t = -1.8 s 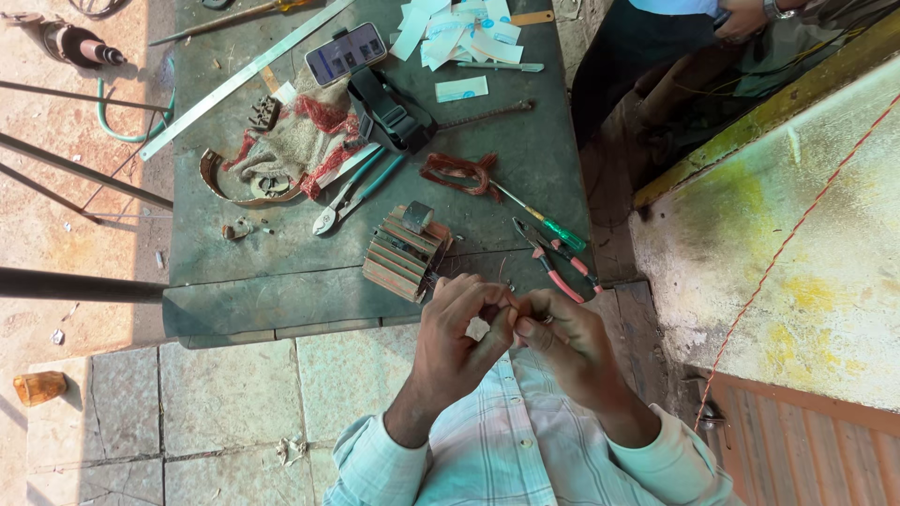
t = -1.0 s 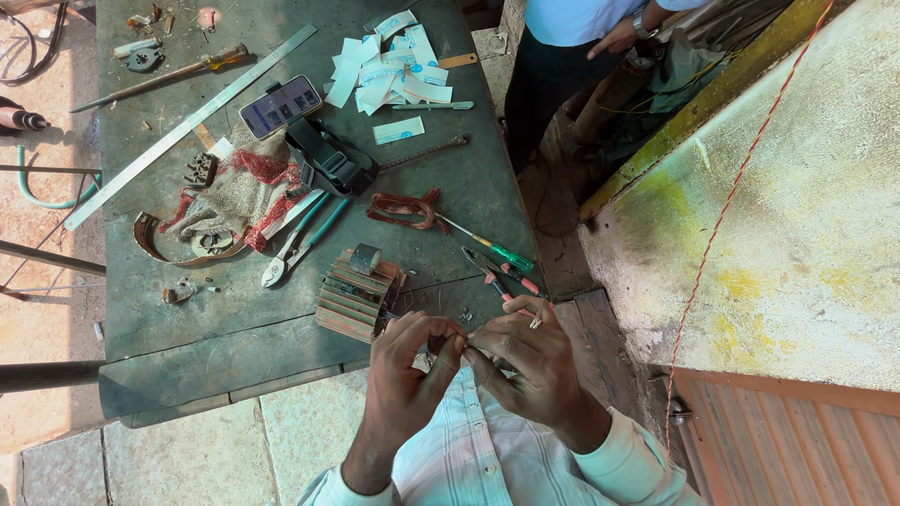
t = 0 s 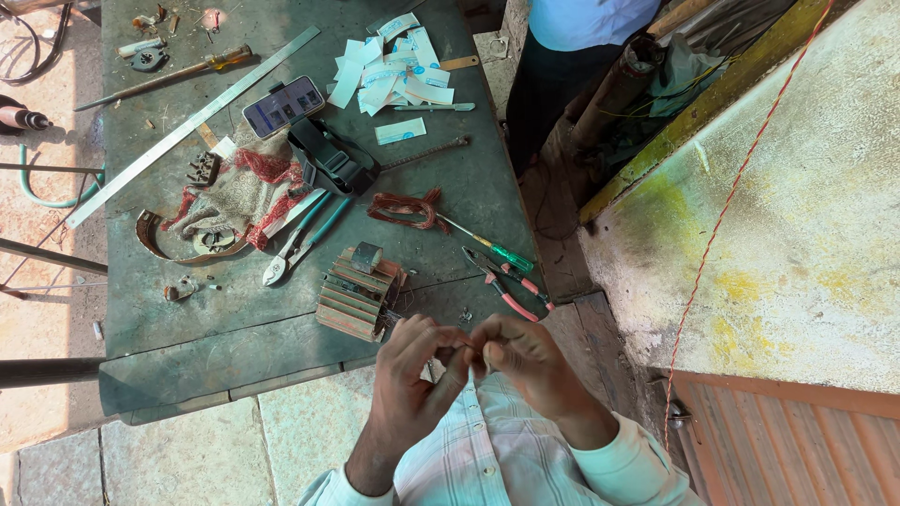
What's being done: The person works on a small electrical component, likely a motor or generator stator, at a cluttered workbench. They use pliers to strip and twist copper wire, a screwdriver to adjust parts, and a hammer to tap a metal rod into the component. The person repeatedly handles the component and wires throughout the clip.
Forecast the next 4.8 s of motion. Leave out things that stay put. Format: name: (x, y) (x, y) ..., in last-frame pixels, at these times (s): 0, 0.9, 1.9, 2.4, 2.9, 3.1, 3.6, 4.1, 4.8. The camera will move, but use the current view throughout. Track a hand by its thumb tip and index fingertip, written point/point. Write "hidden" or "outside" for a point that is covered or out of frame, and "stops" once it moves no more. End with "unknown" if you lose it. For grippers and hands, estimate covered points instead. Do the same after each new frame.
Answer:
short thin copper wire lead: (471, 346) (479, 348) (454, 353) (502, 329) (519, 313) (512, 306) (506, 268) (461, 298) (464, 279)
left hand: (467, 354)/(460, 346) (475, 361)/(472, 351) (443, 369)/(437, 358) (486, 343)/(485, 331) (514, 317)/(508, 313) (503, 306)/(497, 304) (488, 295)/(479, 263) (437, 308)/(438, 302) (460, 299)/(447, 268)
right hand: (495, 353)/(474, 352) (494, 352)/(475, 364) (472, 364)/(461, 366) (541, 340)/(532, 330) (594, 274)/(586, 265) (603, 253)/(595, 243) (568, 289)/(560, 277) (575, 260)/(575, 251) (523, 240)/(525, 237)

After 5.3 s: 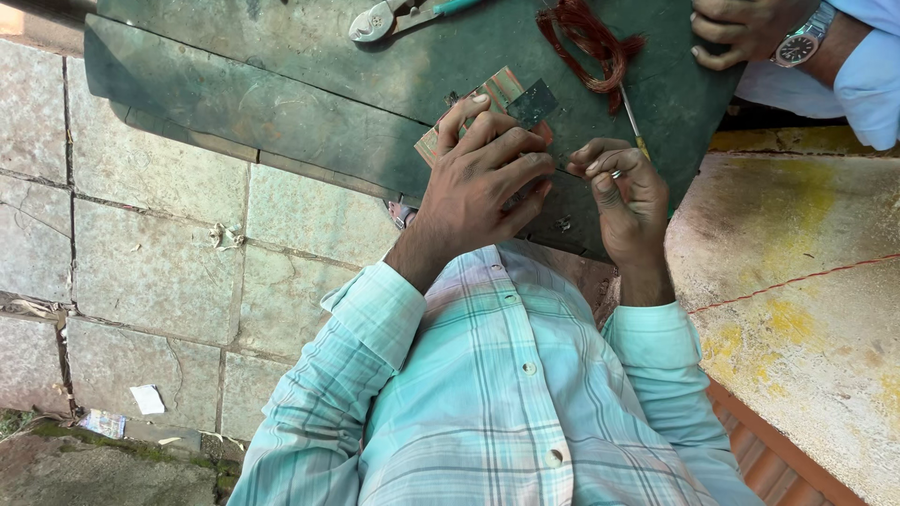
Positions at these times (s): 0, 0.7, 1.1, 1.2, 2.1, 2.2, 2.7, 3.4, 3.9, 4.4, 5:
short thin copper wire lead: (558, 169) (553, 164) hidden hidden hidden hidden (482, 182) (443, 175) (477, 169) (588, 212) (607, 241)
left hand: (546, 190)/(548, 168) (530, 185)/(535, 167) (528, 182)/(534, 162) (529, 177)/(535, 159) (535, 180)/(544, 152) (555, 189)/(558, 137) (482, 201)/(482, 190) (476, 210)/(474, 202) (500, 205)/(499, 193) (585, 251)/(596, 235) (585, 293)/(596, 270)
right hand: (592, 176)/(589, 172) (606, 164)/(599, 162) (640, 157)/(634, 155) (637, 159)/(632, 161) (660, 144)/(660, 148) (622, 165)/(622, 157) (584, 142)/(580, 124) (637, 86)/(635, 62) (717, 88)/(728, 79) (729, 221)/(731, 206) (754, 252)/(754, 241)

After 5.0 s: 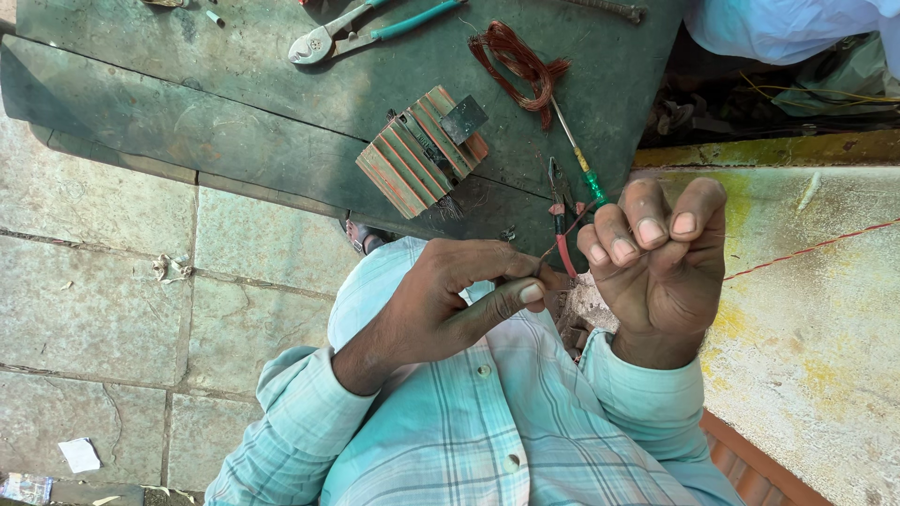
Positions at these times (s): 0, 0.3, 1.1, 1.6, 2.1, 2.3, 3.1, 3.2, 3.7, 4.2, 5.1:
short thin copper wire lead: (553, 246) (549, 241) (523, 235) (541, 250) (538, 251) (533, 250) (488, 203) (491, 206) (512, 234) (467, 203) (484, 223)
left hand: (535, 296)/(545, 275) (530, 288)/(548, 265) (516, 256)/(529, 215) (518, 267)/(535, 224) (521, 278)/(521, 265) (515, 275)/(515, 261) (480, 242)/(467, 225) (481, 246)/(469, 225) (496, 268)/(491, 244) (465, 231)/(455, 214) (478, 263)/(477, 240)
right hand: (681, 251)/(680, 241) (694, 256)/(696, 247) (662, 256)/(665, 241) (620, 239)/(639, 228) (609, 213)/(626, 201) (549, 213)/(563, 206) (526, 268)/(532, 255) (548, 250)/(550, 240) (566, 187)/(579, 178) (484, 270)/(491, 261) (492, 175)/(494, 168)

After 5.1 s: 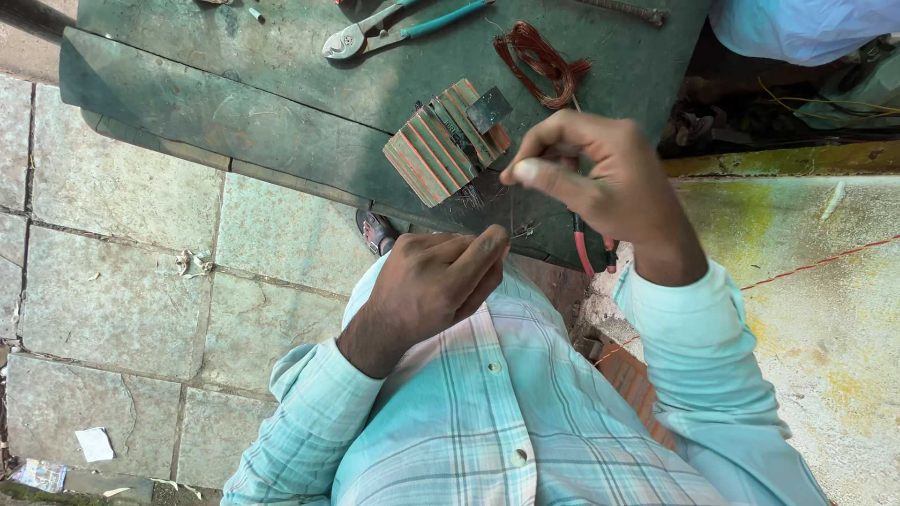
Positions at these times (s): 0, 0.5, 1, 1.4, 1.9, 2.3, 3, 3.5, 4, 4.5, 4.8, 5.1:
short thin copper wire lead: (510, 218) (492, 201) (494, 213) (481, 197) (505, 205) (484, 206) (522, 207) (497, 203) (480, 195) (516, 213) (508, 221) (482, 205)
left hand: (502, 257)/(504, 234) (484, 233)/(478, 210) (495, 251)/(494, 226) (483, 234)/(479, 210) (498, 245)/(499, 220) (492, 246)/(488, 216) (494, 261)/(508, 217) (490, 249)/(489, 210) (472, 232)/(470, 203) (493, 264)/(504, 230) (486, 258)/(493, 231) (467, 240)/(459, 207)
right hand: (521, 172)/(522, 166) (520, 283)/(525, 262) (494, 235)/(493, 219) (498, 238)/(500, 223) (555, 215)/(564, 203) (489, 233)/(492, 221) (548, 197)/(562, 187) (488, 253)/(484, 247) (477, 308)/(480, 295) (553, 210)/(572, 199) (512, 204)/(519, 197) (463, 307)/(468, 305)

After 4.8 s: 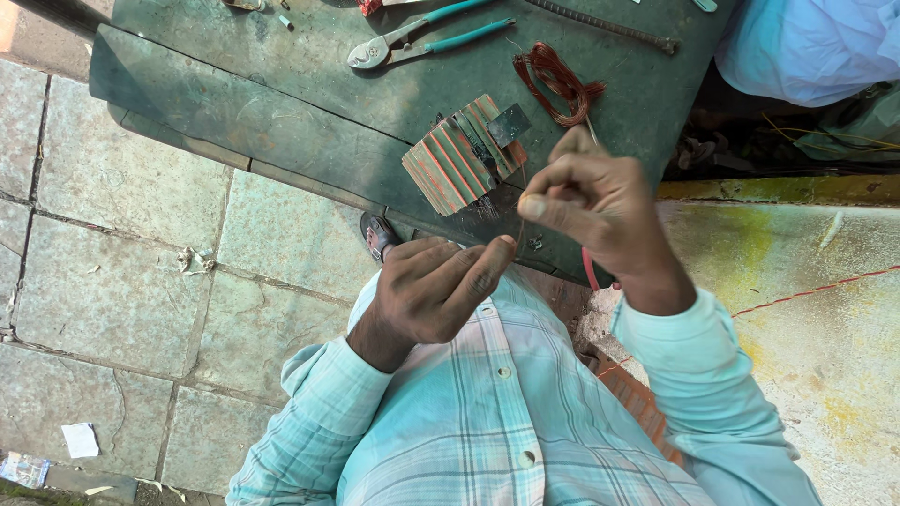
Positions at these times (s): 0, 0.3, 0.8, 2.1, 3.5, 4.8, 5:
short thin copper wire lead: (522, 225) (495, 208) (526, 218) (499, 209) (400, 263) (234, 112) (202, 96)
left hand: (500, 260)/(509, 234) (480, 242)/(476, 209) (500, 256)/(511, 229) (492, 248)/(488, 217) (391, 275)/(405, 270) (251, 110)/(250, 110) (222, 84)/(220, 86)
right hand: (525, 209)/(531, 202) (473, 309)/(478, 307) (561, 215)/(578, 205) (488, 267)/(478, 258) (449, 239)/(454, 228) (450, 280)/(447, 277) (459, 284)/(456, 279)

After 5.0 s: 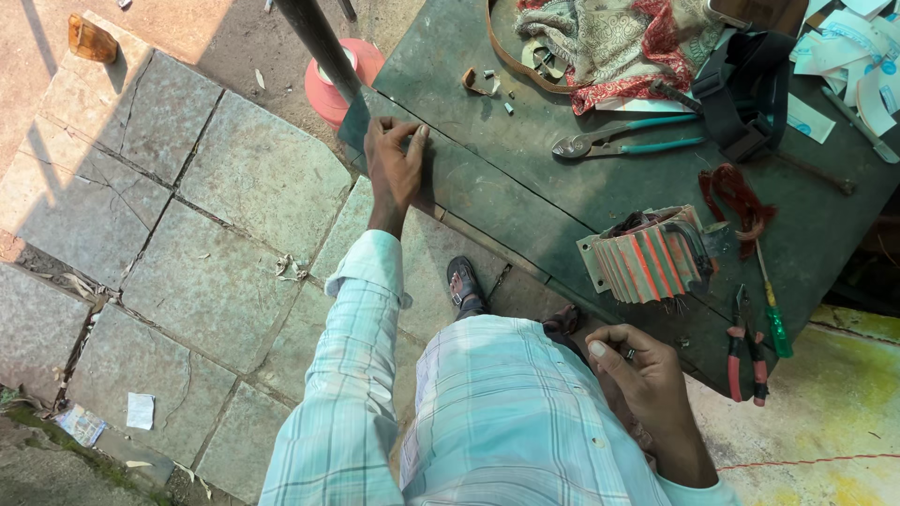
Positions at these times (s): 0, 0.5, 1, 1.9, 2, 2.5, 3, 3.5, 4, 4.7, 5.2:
striped laminated motor stator: (648, 257) (648, 257) (648, 257) (648, 257) (648, 257) (651, 228) (612, 226) (643, 265) (631, 277) (623, 240) (622, 239)
short thin copper wire lead: (411, 135) (391, 139) (398, 138) (407, 120) stops
ribbed metal rod: (776, 152) (776, 152) (776, 152) (776, 152) (776, 152) (776, 152) (776, 152) (776, 152) (776, 152) (806, 166) (803, 176)
left hand: (426, 128)/(419, 128) (394, 149)/(382, 135) (392, 149)/(385, 140) (653, 244)/(650, 221) (712, 266)/(710, 238) (714, 232)/(683, 239) (693, 210)/(638, 238) (724, 283)/(697, 246) (703, 298)/(690, 278) (709, 264)/(691, 259) (699, 245)/(682, 243)
right hand: (596, 350)/(590, 344) (604, 344)/(600, 337) (616, 353)/(611, 348) (719, 369)/(711, 361) (730, 375)/(724, 365) (747, 392)/(740, 382) (752, 376)/(744, 367) (721, 371)/(718, 361) (713, 380)/(713, 366) (752, 181)/(768, 152) (748, 177)/(749, 177)

